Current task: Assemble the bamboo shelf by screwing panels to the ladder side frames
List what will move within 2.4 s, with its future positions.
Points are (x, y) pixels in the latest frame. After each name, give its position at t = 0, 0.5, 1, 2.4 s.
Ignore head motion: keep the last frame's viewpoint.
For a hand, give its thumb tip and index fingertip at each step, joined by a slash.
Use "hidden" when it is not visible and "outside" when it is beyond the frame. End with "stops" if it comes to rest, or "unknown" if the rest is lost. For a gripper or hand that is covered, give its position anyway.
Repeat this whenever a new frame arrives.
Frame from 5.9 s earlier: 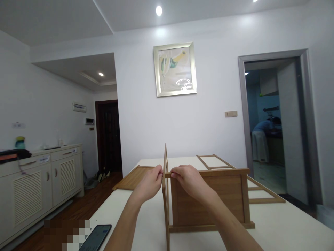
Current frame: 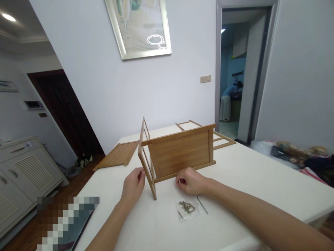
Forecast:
metal hex key: (202, 205) (203, 205) (197, 194) (137, 174)
left hand: (143, 172)/(145, 173) (187, 210)/(188, 206) (177, 196)/(181, 196) (132, 176)/(135, 172)
right hand: (183, 184)/(178, 186) (196, 194)/(192, 191) (197, 188)/(195, 187) (170, 180)/(172, 182)

